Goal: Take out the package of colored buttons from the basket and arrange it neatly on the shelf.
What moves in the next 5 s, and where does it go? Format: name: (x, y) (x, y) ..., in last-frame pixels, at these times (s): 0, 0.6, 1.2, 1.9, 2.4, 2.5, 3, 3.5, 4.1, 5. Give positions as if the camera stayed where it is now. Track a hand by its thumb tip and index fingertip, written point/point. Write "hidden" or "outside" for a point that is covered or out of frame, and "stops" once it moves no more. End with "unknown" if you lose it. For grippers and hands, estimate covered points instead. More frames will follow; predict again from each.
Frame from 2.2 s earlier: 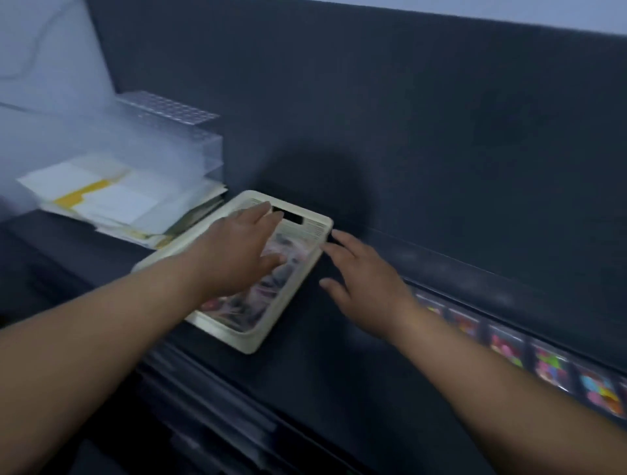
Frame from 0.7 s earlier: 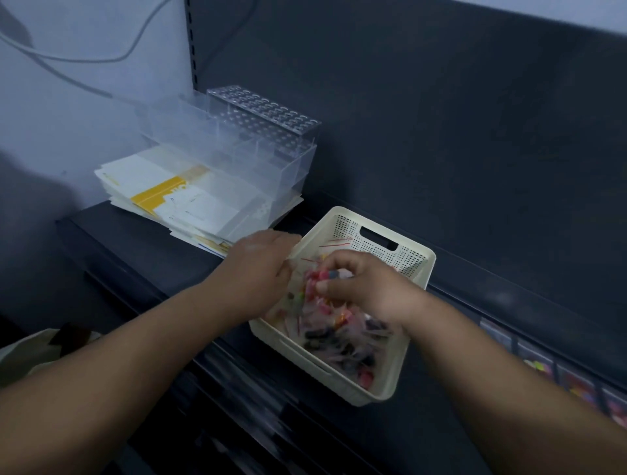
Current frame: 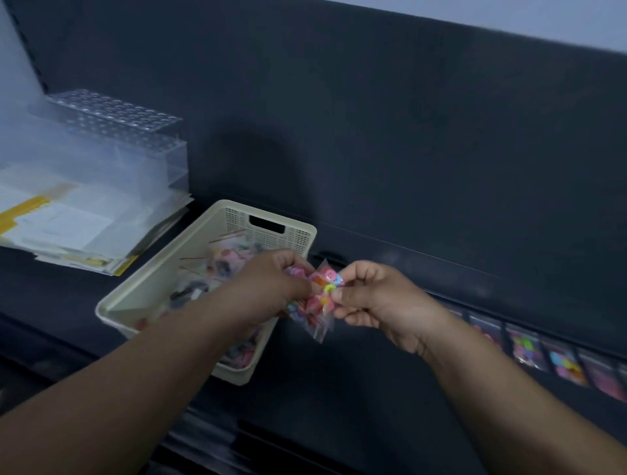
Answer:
small bag of red and pink buttons: hidden (377, 302) (395, 329) (381, 340) (379, 333) (378, 331) hidden hidden (386, 330) (386, 330)
small bag of pastel buttons: hidden hidden hidden hidden hidden hidden (382, 326) (414, 344) (425, 362) (419, 351)
small bag of multicolored buttons: hidden hidden hidden hidden hidden hidden hidden (396, 378) (389, 373) (376, 359)
small bag of multicolored buttons: (313, 299) (363, 331) (351, 335) (351, 340) (350, 338) (351, 337) (370, 347) (391, 355) (388, 355) (379, 350)
left hand: (319, 291)/(317, 279) (364, 329)/(370, 316) (353, 332)/(357, 321) (351, 336)/(354, 325) (352, 333)/(355, 323) (352, 332)/(355, 322) (382, 333)/(379, 325) (408, 353)/(406, 342) (392, 357)/(398, 347) (374, 338)/(383, 331)
right hand: (326, 296)/(332, 286) (381, 301)/(379, 299) (406, 344)/(411, 334) (388, 376)/(372, 338) (377, 370)/(367, 328) (376, 368)/(366, 325) (386, 323)/(388, 326) (414, 336)/(426, 332) (429, 360)/(427, 325) (420, 378)/(408, 340)

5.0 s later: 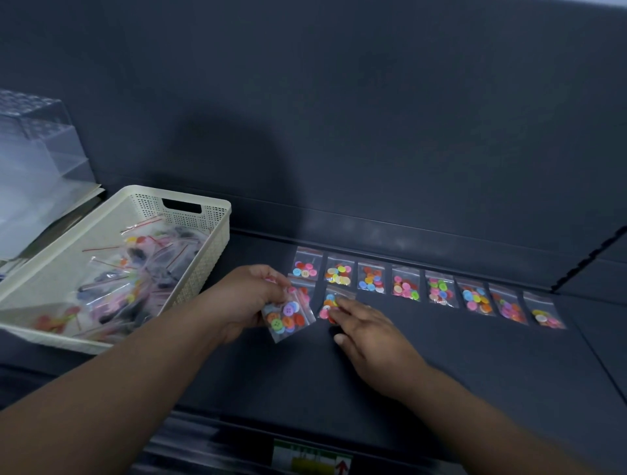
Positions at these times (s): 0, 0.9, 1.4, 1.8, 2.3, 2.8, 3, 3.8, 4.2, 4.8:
small bag of multicolored buttons: (287, 318) (338, 323) (382, 330) (368, 316) (362, 312) hidden hidden hidden (360, 316) (360, 316)
small bag of multicolored buttons: (289, 309) (317, 306) (334, 305) (336, 302) (335, 300) (379, 319) (401, 319) (430, 329) (431, 336) (407, 318)
left hand: (285, 299)/(291, 290) (323, 297)/(329, 284) (330, 303)/(343, 293) (336, 294)/(341, 285) (338, 293)/(339, 284) (385, 311)/(382, 301) (399, 314)/(396, 308) (432, 295)/(433, 303) (380, 303)/(394, 309) (381, 320)/(388, 305)
right hand: (333, 330)/(324, 297) (352, 309)/(356, 306) (411, 309)/(399, 295) (388, 337)/(371, 317) (369, 327)/(361, 300) (389, 303)/(391, 305) (415, 302)/(417, 307) (452, 315)/(461, 319) (452, 346)/(435, 344) (423, 338)/(402, 307)

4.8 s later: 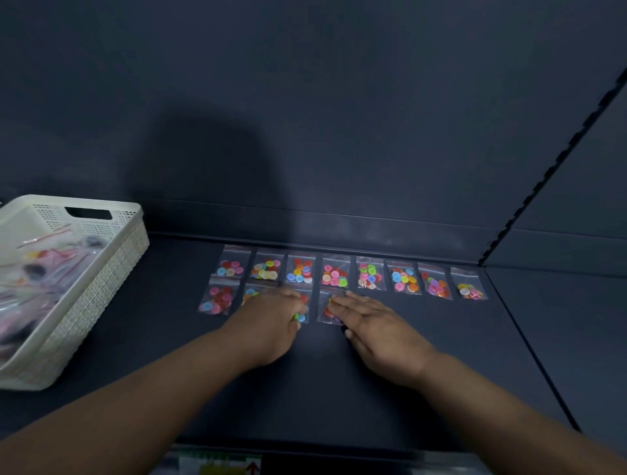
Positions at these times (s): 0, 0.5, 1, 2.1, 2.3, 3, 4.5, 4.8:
small bag of multicolored buttons: hidden hidden hidden outside outside outside (111, 254) (210, 298)
left hand: (301, 311)/(311, 295) (240, 289)/(243, 277) outside outside outside outside (79, 218)/(88, 234) (205, 290)/(209, 279)
right hand: (345, 325)/(325, 296) (271, 296)/(265, 267) (7, 297)/(6, 260) outside outside (31, 247)/(25, 243) (120, 242)/(120, 237) (208, 287)/(216, 276)

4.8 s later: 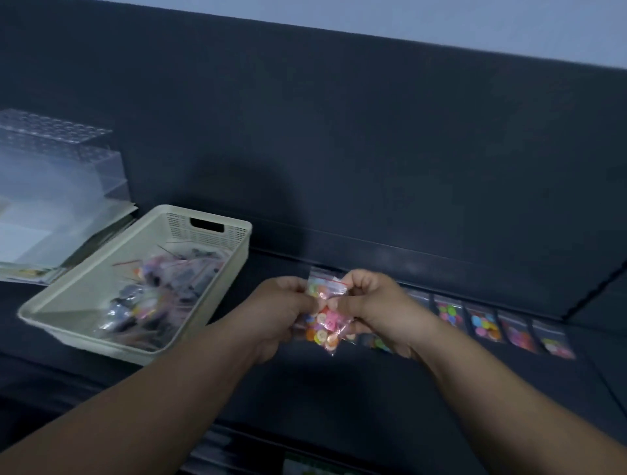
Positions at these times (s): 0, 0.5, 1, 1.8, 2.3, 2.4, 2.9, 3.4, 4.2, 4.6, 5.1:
small bag of multicolored buttons: (377, 342) (377, 342) (377, 342) (377, 342) (377, 342) (387, 330) (399, 333) (410, 338) (459, 350) stops
small bag of red, pink and green buttons: hidden (417, 340) (441, 374) (465, 361) (468, 355) (468, 354) (471, 348) (467, 346) (463, 354) (472, 358) (484, 363)
small bag of orange and white buttons: hidden hidden hidden hidden hidden hidden hidden hidden hidden (485, 365) (529, 378)
small bag of multicolored buttons: (326, 315) (404, 361) (417, 378) (423, 370) (413, 362) (407, 360) (402, 358) (407, 356) (426, 350) (456, 335) (470, 347)
left hand: (321, 308)/(325, 298) (409, 364)/(407, 338) (419, 380)/(417, 351) (423, 368)/(426, 342) (412, 361)/(413, 336) (408, 358)/(407, 332) (405, 356)/(403, 332) (409, 355)/(409, 331) (430, 347)/(424, 324) (467, 339)/(465, 323) (475, 349)/(477, 335)
right hand: (325, 305)/(335, 297) (414, 347)/(428, 332) (456, 365)/(453, 334) (477, 391)/(460, 351) (464, 386)/(439, 348) (449, 384)/(425, 348) (445, 393)/(417, 348) (426, 384)/(415, 343) (467, 373)/(451, 342) (482, 357)/(498, 362) (532, 374)/(530, 340)

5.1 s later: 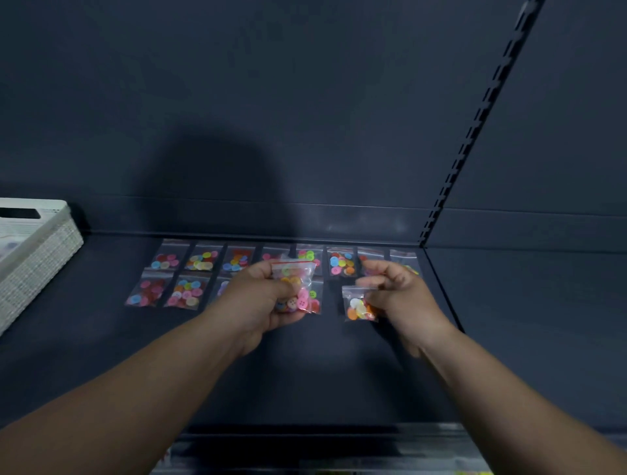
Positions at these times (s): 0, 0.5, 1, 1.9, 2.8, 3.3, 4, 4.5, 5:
small bag of orange and white buttons: (359, 304) (363, 311) (348, 312) (339, 302) (363, 296) (380, 291) stops
small bag of multicolored buttons: hidden hidden hidden hidden (342, 294) (396, 306) (377, 298) stops
small bag of multicolored buttons: (295, 287) (294, 293) (284, 295) (282, 297) (335, 295) (345, 296) (342, 292) (345, 290) (376, 302)
left hand: (299, 288)/(302, 273) (299, 293)/(301, 277) (289, 293)/(292, 277) (289, 296)/(292, 280) (332, 295)/(340, 284) (343, 291)/(339, 281) (333, 286)/(335, 282) (338, 283)/(337, 276) (370, 295)/(373, 285)
right hand: (365, 300)/(359, 268) (373, 282)/(370, 272) (345, 323)/(338, 299) (354, 344)/(340, 298) (364, 300)/(372, 301) (390, 304)/(395, 296) (388, 322)/(375, 296) (367, 315)/(371, 281) (378, 297)/(377, 295)

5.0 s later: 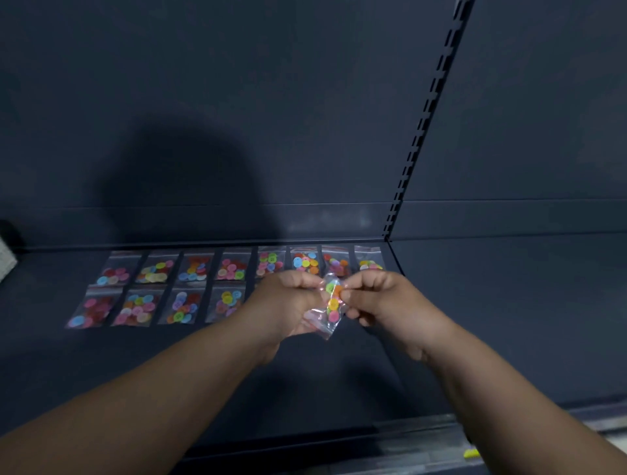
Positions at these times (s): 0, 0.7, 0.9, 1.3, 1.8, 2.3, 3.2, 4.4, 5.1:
small bag of multicolored buttons: (328, 306) (379, 297) (378, 297) (367, 297) (351, 298) hidden hidden hidden hidden
left hand: (329, 296)/(331, 286) (342, 311)/(355, 285) (347, 312)/(360, 287) (327, 303)/(325, 256) (103, 283)/(95, 233) outside outside outside outside
right hand: (338, 297)/(336, 295) (380, 316)/(371, 286) (378, 315)/(370, 284) (337, 300)/(329, 260) (152, 282)/(149, 244) outside outside outside outside

